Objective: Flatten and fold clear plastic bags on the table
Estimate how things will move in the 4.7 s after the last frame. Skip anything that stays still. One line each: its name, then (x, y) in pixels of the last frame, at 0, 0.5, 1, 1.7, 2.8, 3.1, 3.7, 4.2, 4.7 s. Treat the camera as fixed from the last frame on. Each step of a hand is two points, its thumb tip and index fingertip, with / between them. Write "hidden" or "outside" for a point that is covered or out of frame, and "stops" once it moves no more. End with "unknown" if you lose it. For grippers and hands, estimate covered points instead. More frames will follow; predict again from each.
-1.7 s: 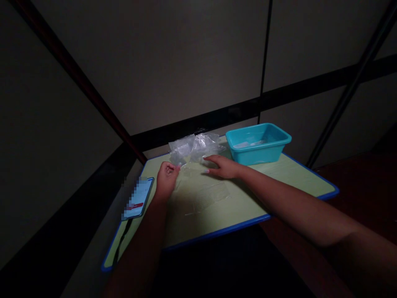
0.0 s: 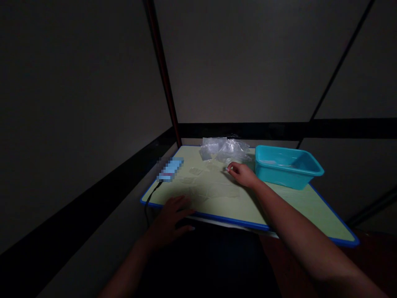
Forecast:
left hand: (190, 227)/(194, 211) (190, 222)/(195, 205) (189, 216)/(194, 200) (190, 203)/(195, 195) (198, 190)/(197, 177) (204, 210)/(208, 194) (202, 207)/(209, 192) (207, 157)/(207, 156) (207, 165)/(207, 163)
right hand: (227, 170)/(228, 172) (227, 170)/(228, 173) (226, 171)/(229, 174) (224, 173)/(227, 177) (224, 176)/(226, 178) (223, 176)/(224, 174) (225, 201)/(218, 172) (224, 176)/(222, 169) (232, 172)/(234, 169)

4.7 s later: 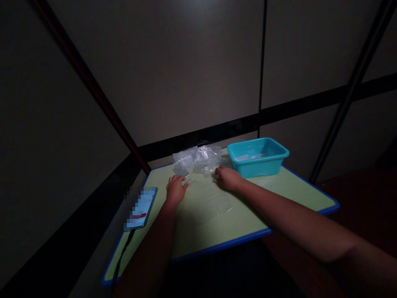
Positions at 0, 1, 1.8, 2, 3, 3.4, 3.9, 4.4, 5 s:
left hand: (188, 182)/(186, 180) (189, 183)/(192, 182) (188, 186)/(189, 187) (189, 183)/(186, 176) (212, 196)/(204, 180) (200, 190)/(192, 182) (213, 193)/(205, 179) (199, 188)/(187, 183) (145, 175)/(164, 164)
right hand: (215, 181)/(216, 176) (217, 176)/(215, 178) (216, 175)/(211, 176) (212, 178)/(207, 174) (212, 194)/(207, 180) (212, 194)/(207, 179) (210, 193)/(206, 176) (209, 192)/(207, 178) (206, 193)/(204, 177)

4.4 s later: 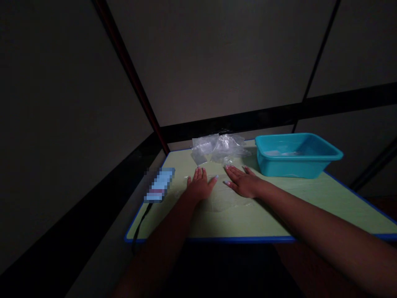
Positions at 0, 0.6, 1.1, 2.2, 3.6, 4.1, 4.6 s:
left hand: (216, 177)/(203, 169) (166, 154)/(184, 146) (229, 187)/(222, 170) (188, 220)/(195, 204) (206, 229)/(211, 210) (205, 222)/(211, 206) (209, 206)/(209, 189)
right hand: (226, 182)/(224, 168) (222, 183)/(222, 167) (222, 185)/(222, 166) (224, 176)/(225, 162) (224, 185)/(218, 175) (228, 208)/(213, 190) (224, 193)/(223, 196)

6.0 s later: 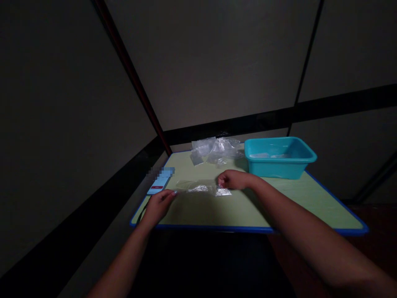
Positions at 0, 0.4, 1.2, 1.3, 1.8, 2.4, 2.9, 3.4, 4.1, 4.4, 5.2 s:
left hand: (177, 193)/(178, 193) (190, 192)/(187, 183) (197, 196)/(193, 187) (196, 196)/(194, 185) (191, 199)/(196, 194) (189, 211)/(195, 206) (188, 195)/(190, 198) (191, 189)/(188, 191) (190, 195)/(190, 194) (189, 201)/(191, 201) (192, 184)/(189, 187)
right hand: (223, 188)/(221, 191) (222, 190)/(220, 192) (209, 195)/(200, 190) (208, 196)/(199, 191) (208, 202)/(198, 196) (219, 207)/(216, 205) (226, 191)/(221, 194) (221, 184)/(220, 187) (220, 189)/(221, 189) (223, 194)/(223, 193) (222, 182)/(224, 185)

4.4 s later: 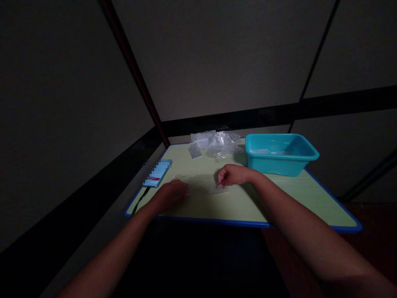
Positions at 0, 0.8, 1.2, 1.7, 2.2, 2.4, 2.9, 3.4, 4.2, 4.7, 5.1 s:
left hand: (186, 193)/(188, 194) (190, 177)/(187, 180) (189, 176)/(187, 179) (188, 175)/(188, 178) (189, 174)/(189, 177) (189, 174)/(189, 177) (190, 173)/(189, 176) (190, 173)/(190, 176) (191, 179)/(188, 178) (191, 177)/(188, 178) (187, 177)/(183, 176)
right hand: (221, 188)/(221, 187) (220, 176)/(222, 179) (219, 177)/(225, 180) (222, 177)/(225, 177) (221, 172)/(224, 174) (222, 173)/(225, 174) (223, 172)/(225, 172) (212, 177)/(212, 164) (207, 188)/(205, 172) (208, 188)/(205, 173) unknown

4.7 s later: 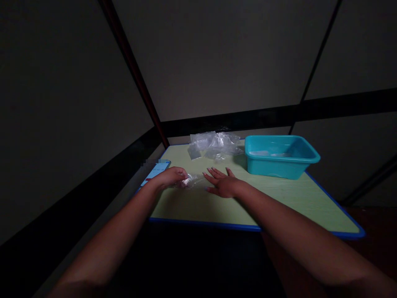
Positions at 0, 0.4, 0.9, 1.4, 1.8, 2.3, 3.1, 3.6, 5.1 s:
left hand: (190, 179)/(187, 179) (185, 178)/(181, 177) (178, 178)/(173, 178) (200, 195)/(201, 177) (214, 187)/(210, 173) (202, 184)/(195, 174) (208, 188)/(204, 174) (203, 181)/(203, 171) (202, 182)/(198, 174)

